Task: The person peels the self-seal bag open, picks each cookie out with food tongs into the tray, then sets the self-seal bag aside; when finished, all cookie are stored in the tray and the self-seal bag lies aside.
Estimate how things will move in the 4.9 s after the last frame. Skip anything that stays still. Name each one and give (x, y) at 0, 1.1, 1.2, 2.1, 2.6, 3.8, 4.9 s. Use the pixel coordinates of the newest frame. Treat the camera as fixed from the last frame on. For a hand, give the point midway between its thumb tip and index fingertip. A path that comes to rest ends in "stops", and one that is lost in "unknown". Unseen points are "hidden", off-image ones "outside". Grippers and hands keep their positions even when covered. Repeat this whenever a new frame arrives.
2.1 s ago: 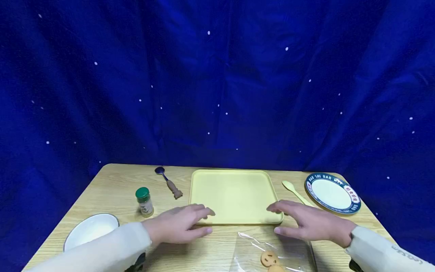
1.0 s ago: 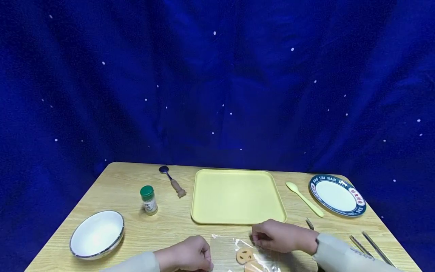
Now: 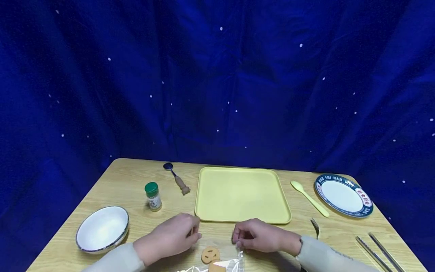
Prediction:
left hand: (199, 234) (218, 236) stops

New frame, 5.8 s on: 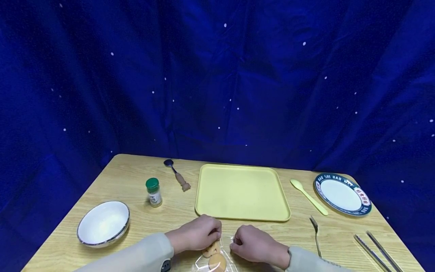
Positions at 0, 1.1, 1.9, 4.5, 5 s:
clear plastic self-seal bag: (211, 259) (214, 257) (214, 256) (218, 256) (220, 256)
right hand: (237, 243) (246, 251) (251, 259) unknown

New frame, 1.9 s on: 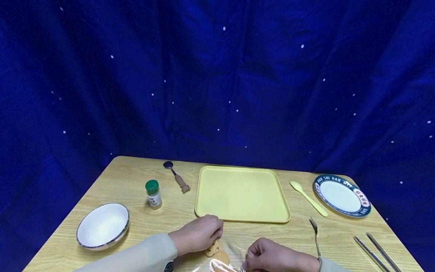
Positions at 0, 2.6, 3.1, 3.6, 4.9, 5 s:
left hand: (221, 231) (222, 230) (223, 230) (223, 232) (205, 241) (203, 247)

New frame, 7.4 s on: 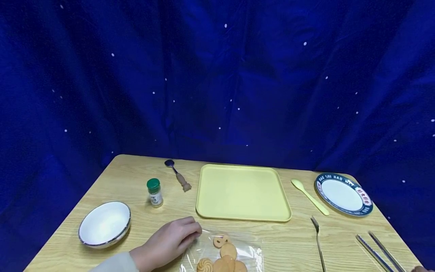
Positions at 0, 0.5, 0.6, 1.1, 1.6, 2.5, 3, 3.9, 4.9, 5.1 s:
metal food tongs: (382, 254) (373, 227) (372, 224) (301, 252) (275, 253) (298, 249) (291, 200) (243, 179) (248, 180) (259, 187)
round smiley cookie: (228, 250) (228, 250) (228, 250) (228, 250) (228, 250) (255, 241) (255, 188) (215, 173) stops

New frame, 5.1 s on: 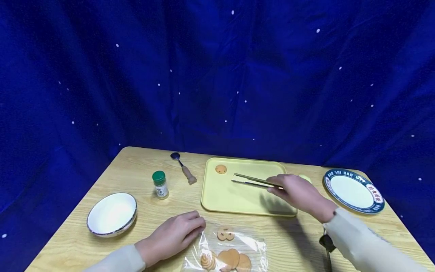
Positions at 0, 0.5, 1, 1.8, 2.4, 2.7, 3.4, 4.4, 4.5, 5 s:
metal food tongs: (265, 183) (317, 227) (281, 240) (265, 233) (268, 238) (279, 241) (309, 206) (275, 188) (276, 188) (290, 194)
pretzel-shaped cookie: (226, 234) (226, 234) (226, 234) (224, 230) (229, 228) (238, 228) (263, 181) (242, 170) stops
right hand: (266, 185) (321, 227) (280, 238) (267, 232) (278, 243) (294, 246) (308, 208) (267, 186) (268, 186) (281, 190)

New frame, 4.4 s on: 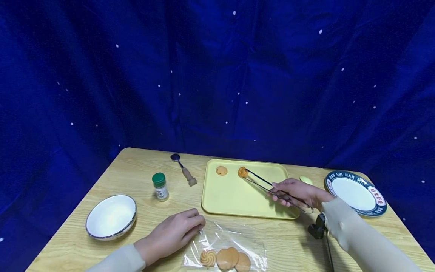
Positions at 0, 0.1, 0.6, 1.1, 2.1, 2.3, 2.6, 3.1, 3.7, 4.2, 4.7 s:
metal food tongs: (276, 190) (277, 190) (291, 196) (326, 244) (277, 246) (276, 247) (276, 245) (289, 239) (323, 223) (303, 184) (300, 184)
round golden cookie: (232, 255) (232, 255) (232, 255) (232, 255) (232, 255) (231, 255) (232, 254) (247, 243) (277, 218) (272, 177) (269, 177)
right hand: (269, 188) (269, 188) (282, 192) (323, 240) (281, 244) (278, 244) (279, 243) (292, 238) (325, 224) (305, 188) (301, 184)

